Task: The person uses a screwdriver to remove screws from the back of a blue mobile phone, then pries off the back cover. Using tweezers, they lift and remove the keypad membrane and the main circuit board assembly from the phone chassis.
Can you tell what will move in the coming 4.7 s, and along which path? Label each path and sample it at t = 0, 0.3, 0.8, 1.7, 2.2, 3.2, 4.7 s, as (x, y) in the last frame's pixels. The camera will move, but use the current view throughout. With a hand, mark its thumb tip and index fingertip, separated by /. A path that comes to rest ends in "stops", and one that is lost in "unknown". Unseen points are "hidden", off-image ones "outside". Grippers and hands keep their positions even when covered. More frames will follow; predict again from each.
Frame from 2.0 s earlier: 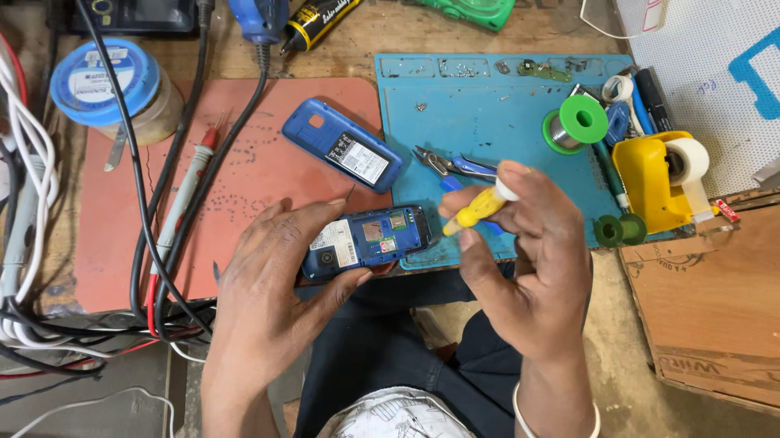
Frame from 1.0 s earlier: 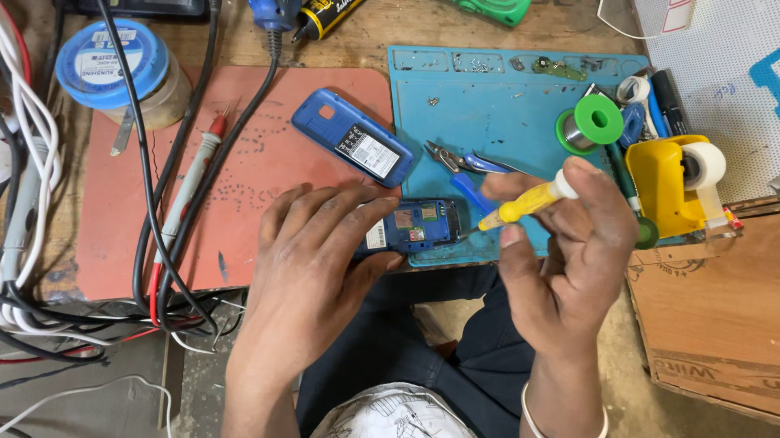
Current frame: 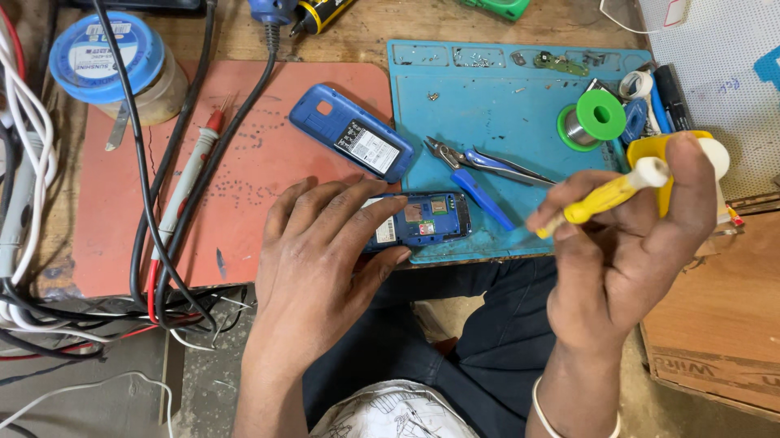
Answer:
yellow screwdriver: (597, 202) (487, 235) (465, 250) (465, 221) (414, 137) (510, 168) (500, 152)
blue mobile phone body: (408, 220) (391, 212) (388, 226) (389, 221) (389, 221) (407, 217) (408, 217)
blue phone back cover: (351, 133) (351, 133) (351, 133) (340, 144) (347, 147) (352, 127) (352, 127)
black phone battery with white label: (367, 147) (367, 147) (367, 147) (354, 156) (326, 138) (344, 127) (344, 127)
left hand: (406, 253)/(396, 198) (384, 243)/(376, 189) (385, 262)/(378, 210) (374, 171)/(298, 100) (347, 138)/(297, 96) (422, 245)/(405, 187) (425, 244)/(406, 186)
right hand: (557, 217)/(663, 159) (454, 240)/(524, 160) (450, 248)/(488, 181) (446, 230)/(497, 151) (400, 164)/(437, 50) (499, 182)/(560, 151) (480, 173)/(539, 129)

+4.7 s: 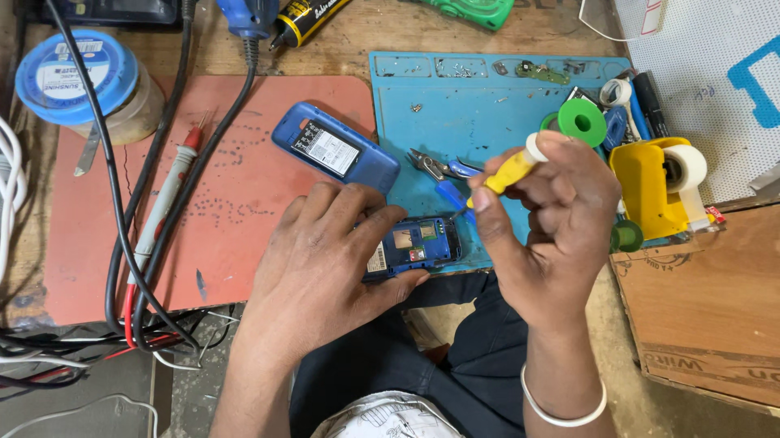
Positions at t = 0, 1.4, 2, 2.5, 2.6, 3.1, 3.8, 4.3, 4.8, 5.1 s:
yellow screwdriver: (506, 174) (540, 168) (453, 123) (484, 171) (474, 173) (495, 163) (463, 171) (456, 193) (466, 178) (464, 196)
blue mobile phone body: (397, 247) (394, 242) (388, 244) (394, 238) (394, 241) (407, 236) (404, 236) (409, 244) stops
left hand: (418, 280)/(395, 212) (415, 275)/(392, 208) (367, 179)/(365, 164) (404, 265)/(358, 185) (394, 290)/(348, 201) (392, 280)/(360, 195) (391, 279)/(360, 197) (390, 288)/(358, 207) (391, 294)/(358, 213) (397, 293)/(364, 211)
right hand: (481, 197)/(553, 148) (516, 189)/(605, 139) (430, 154)/(519, 78) (464, 194)/(546, 127) (455, 195)/(537, 130) (467, 189)/(550, 116) (422, 190)/(483, 122) (448, 173)/(521, 171) (471, 225)/(537, 185) (447, 237)/(473, 196)

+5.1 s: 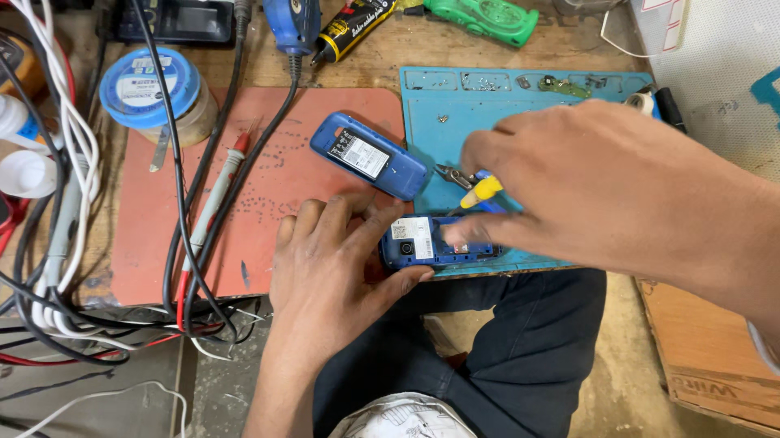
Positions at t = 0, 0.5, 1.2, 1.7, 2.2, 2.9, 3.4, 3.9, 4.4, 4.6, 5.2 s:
yellow screwdriver: (485, 190) (492, 185) (502, 177) (501, 167) (523, 173) (522, 169) (527, 225) (505, 245) (522, 268) (501, 246) (504, 248)
right hand: (470, 224)/(493, 191) (472, 220)/(476, 186) (474, 193)/(548, 139) (478, 197)/(548, 140) (499, 191)/(575, 144) (498, 187)/(576, 143) (505, 243)/(591, 195) (479, 260)/(532, 210) (472, 257)/(512, 233) (513, 239)/(581, 240) (502, 290)/(543, 241)

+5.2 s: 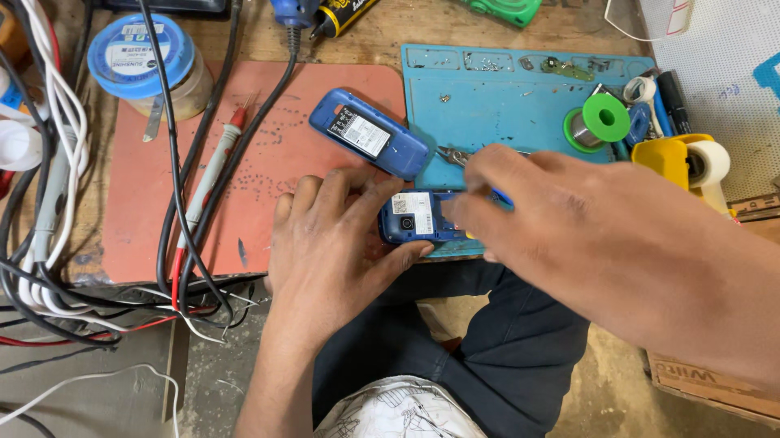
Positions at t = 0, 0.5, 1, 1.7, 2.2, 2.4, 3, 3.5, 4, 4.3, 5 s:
yellow screwdriver: (496, 217) (499, 217) (477, 225) (531, 225) (534, 185) (538, 187) (572, 183) (561, 208) (581, 200) (544, 248) (639, 255)
blue mobile phone body: (434, 215) (441, 213) (429, 210) (464, 205) (464, 202) (462, 198) (462, 202) (460, 206) (481, 94) (449, 118) (554, 105)
left hand: (424, 250)/(397, 177) (424, 249)/(398, 177) (459, 252)/(460, 203) (480, 241)/(477, 222) (491, 242)/(464, 197) (487, 242)/(466, 205) (486, 241)/(460, 198) (464, 245)/(449, 163) (351, 94)/(409, 76) (369, 111)/(418, 85) (318, 29)/(397, 86)
right hand: (493, 256)/(532, 211) (506, 239)/(544, 211) (471, 281)/(460, 217) (572, 209)/(580, 169) (528, 194)/(600, 149) (507, 211)/(597, 153) (535, 202)/(660, 160) (528, 210)/(532, 188) (507, 176)/(539, 153) (498, 182)/(519, 168) (573, 184)/(625, 170)

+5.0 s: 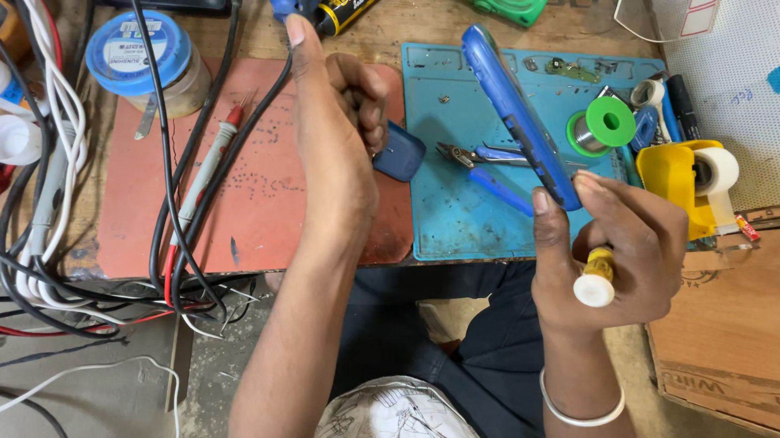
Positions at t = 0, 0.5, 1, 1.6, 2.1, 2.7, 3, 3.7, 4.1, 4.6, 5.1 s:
yellow screwdriver: (597, 268) (599, 265) (580, 229) (566, 168) (456, 141) (429, 136) (432, 126) (429, 138) (430, 129) stops
blue mobile phone body: (520, 118) (525, 128) (464, 199) (451, 212) (436, 210) (444, 206) (423, 209) stops
left hand: (291, 42)/(374, 95) (313, 70)/(432, 49) (433, 254)/(424, 153) (419, 254)/(398, 142) (420, 252)/(389, 134) (416, 251)/(389, 135) (417, 249)/(387, 131) (419, 255)/(376, 121) (419, 254)/(377, 120) (418, 253)/(375, 119) (421, 254)/(382, 123)
right hand: (540, 195)/(585, 184) (541, 195)/(591, 186) (520, 215)/(527, 190) (551, 182)/(574, 142) (443, 167)/(505, 110) (403, 172)/(473, 99) (411, 159)/(466, 88) (421, 166)/(461, 94) (411, 158)/(460, 84) (414, 161)/(461, 78) (421, 158)/(466, 87)

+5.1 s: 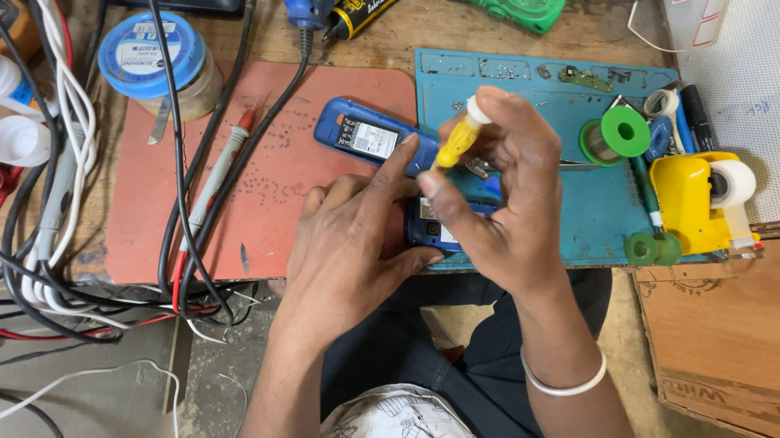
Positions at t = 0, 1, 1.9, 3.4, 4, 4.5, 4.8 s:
yellow screwdriver: (456, 144) (458, 138) (460, 202) (423, 229) (442, 227) (443, 219) hidden
blue mobile phone body: (441, 226) (439, 219) (456, 231) (460, 207) (439, 203) (452, 224) (425, 224)
left hand: (439, 268)/(405, 135) (434, 262)/(394, 129) (426, 261)/(392, 133) (422, 253)/(397, 135) (419, 251)/(394, 133) (422, 259)/(393, 136) (428, 264)/(394, 142)
right hand: (445, 172)/(497, 103) (429, 169)/(492, 92) (435, 229)/(487, 165) (416, 255)/(433, 212) (418, 250)/(447, 198) (412, 223)/(452, 180) (452, 245)/(516, 231)

